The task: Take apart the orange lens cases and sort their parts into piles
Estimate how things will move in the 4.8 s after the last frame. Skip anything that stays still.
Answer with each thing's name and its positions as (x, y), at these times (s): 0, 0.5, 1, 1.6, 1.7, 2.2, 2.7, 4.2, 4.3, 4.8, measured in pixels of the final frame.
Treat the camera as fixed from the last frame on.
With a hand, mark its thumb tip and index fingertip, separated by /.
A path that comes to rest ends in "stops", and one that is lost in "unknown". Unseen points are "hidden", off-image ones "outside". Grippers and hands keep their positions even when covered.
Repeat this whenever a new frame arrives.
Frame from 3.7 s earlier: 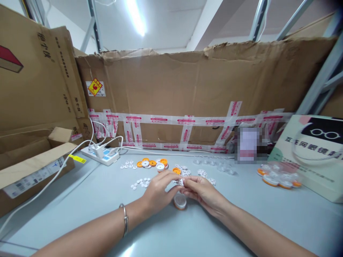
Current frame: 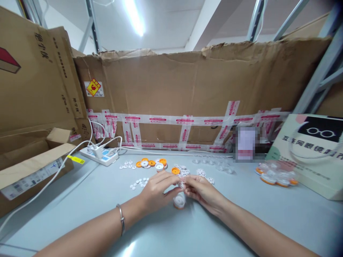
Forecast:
white round cap insert: (180, 200) (180, 200) (180, 200) (180, 200) (180, 200) (178, 197) (183, 185) (161, 176) stops
white lens basket stem: (181, 185) (173, 173) (177, 176) hidden hidden hidden hidden hidden hidden hidden
left hand: (181, 188)/(184, 185) (173, 175)/(175, 174) (177, 179)/(177, 176) (177, 188)/(177, 184) (179, 205)/(176, 188) (182, 210)/(177, 196) (181, 199)/(180, 183) (179, 204)/(177, 201) (179, 204)/(178, 202) (180, 207)/(176, 205)
right hand: (181, 177)/(182, 183) (198, 172)/(197, 175) (184, 177)/(179, 178) (185, 172)/(183, 174) (181, 184)/(181, 184) (180, 206)/(181, 200) (185, 192)/(183, 186) (181, 217)/(177, 203) (181, 214)/(176, 203) (175, 218)/(180, 204)

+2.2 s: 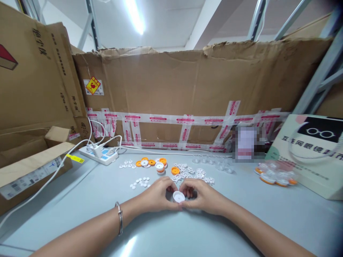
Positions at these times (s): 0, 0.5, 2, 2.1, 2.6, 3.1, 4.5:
white round cap insert: (179, 196) (184, 184) (162, 175) stops
small white gear: hidden (179, 199) (181, 200) (182, 200) (181, 201) (180, 201) (149, 167)
left hand: (183, 209)/(177, 195) (182, 198)/(181, 182) (180, 203)/(178, 201) (180, 204)/(179, 201) (180, 207)/(176, 204) (176, 204)/(175, 204) (143, 176)/(147, 177)
right hand: (181, 206)/(182, 200) (186, 192)/(183, 186) (181, 216)/(177, 203) (182, 214)/(177, 203) (176, 217)/(180, 203) (175, 215)/(181, 203) (178, 214)/(180, 203)

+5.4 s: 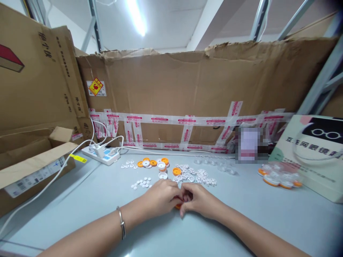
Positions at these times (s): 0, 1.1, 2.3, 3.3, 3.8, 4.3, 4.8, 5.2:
left hand: (181, 202)/(183, 203) (147, 180)/(147, 182) (178, 203)/(178, 203) (181, 201)/(175, 202) (179, 202)/(175, 207) (182, 203)/(174, 204) (177, 199)/(174, 203) (178, 198)/(175, 199)
right hand: (178, 219)/(186, 202) (177, 217)/(181, 202) (178, 218)/(182, 203) (179, 214)/(186, 203) (185, 208)/(184, 203) (179, 212)/(181, 202) (178, 213)/(181, 203) (178, 210)/(183, 201)

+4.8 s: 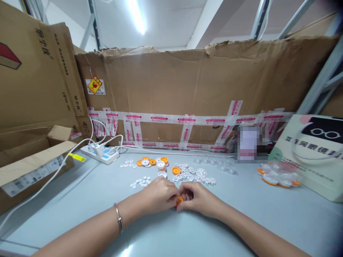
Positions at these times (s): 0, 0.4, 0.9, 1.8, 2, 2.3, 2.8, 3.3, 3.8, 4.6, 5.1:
orange lens case lid: (180, 201) (179, 200) (178, 199) (178, 199) (178, 199) (178, 199) (180, 199) (184, 181) (185, 179) (184, 187) (143, 158)
small white centre gear: hidden hidden hidden hidden hidden hidden hidden (177, 200) (146, 164) hidden hidden
left hand: (176, 198)/(173, 202) (177, 197)/(174, 198) (176, 199)/(173, 200) (112, 172)/(115, 175) (115, 178)/(118, 180) (142, 170)/(142, 175) (177, 200)/(176, 200) (178, 206)/(178, 193) (150, 164)/(153, 167) (175, 187)/(181, 188) (143, 158)/(144, 163)
right hand: (177, 212)/(180, 201) (177, 209)/(182, 200) (176, 209)/(180, 200) (176, 210)/(178, 200) (177, 210)/(178, 200) (178, 209)/(178, 200) (177, 210)/(181, 201) (181, 186)/(183, 180) (182, 183)/(183, 177) (179, 192)/(177, 183) (193, 168)/(189, 165)

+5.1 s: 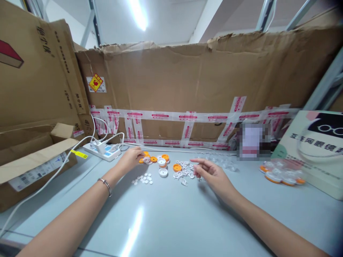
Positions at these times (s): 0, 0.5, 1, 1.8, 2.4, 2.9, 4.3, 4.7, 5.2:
orange lens case lid with white insert: hidden hidden hidden (246, 193) (180, 190) (179, 191) stops
clear lens case cup: hidden hidden hidden (246, 183) (180, 182) (180, 187) (226, 152) (219, 163) hidden
left hand: (143, 155)/(144, 160) (146, 159)/(150, 161) (149, 156)/(151, 159) (152, 156)/(155, 158) (185, 200)/(176, 189) (179, 199)/(177, 191) (187, 210)/(182, 191) (187, 209)/(182, 191) (187, 207)/(178, 194)
right hand: (194, 165)/(190, 162) (215, 151)/(212, 150) (236, 155)/(241, 158) (246, 186)/(243, 183) (174, 192)/(184, 188) (180, 194)/(178, 191) (223, 149)/(228, 148) (214, 162)/(216, 159) (177, 199)/(179, 197)

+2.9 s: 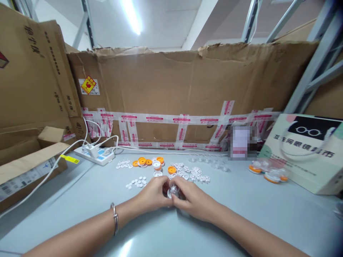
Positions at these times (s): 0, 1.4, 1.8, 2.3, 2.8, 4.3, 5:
clear lens case cup: (174, 189) (217, 153) (211, 164) hidden hidden hidden hidden
white lens basket holder: (174, 191) (173, 192) (174, 192) (174, 192) (179, 177) (175, 183) (175, 183)
left hand: (174, 202)/(171, 194) (181, 212)/(176, 194) (181, 212)/(176, 193) (181, 209)/(172, 197) (182, 212)/(175, 195) (173, 186)/(176, 185) (174, 186)/(178, 181)
right hand: (174, 197)/(172, 194) (215, 151)/(219, 150) (206, 164)/(208, 161) (171, 202)/(174, 199) (180, 179)/(175, 178) (174, 181)/(171, 191) (173, 178)/(175, 184)

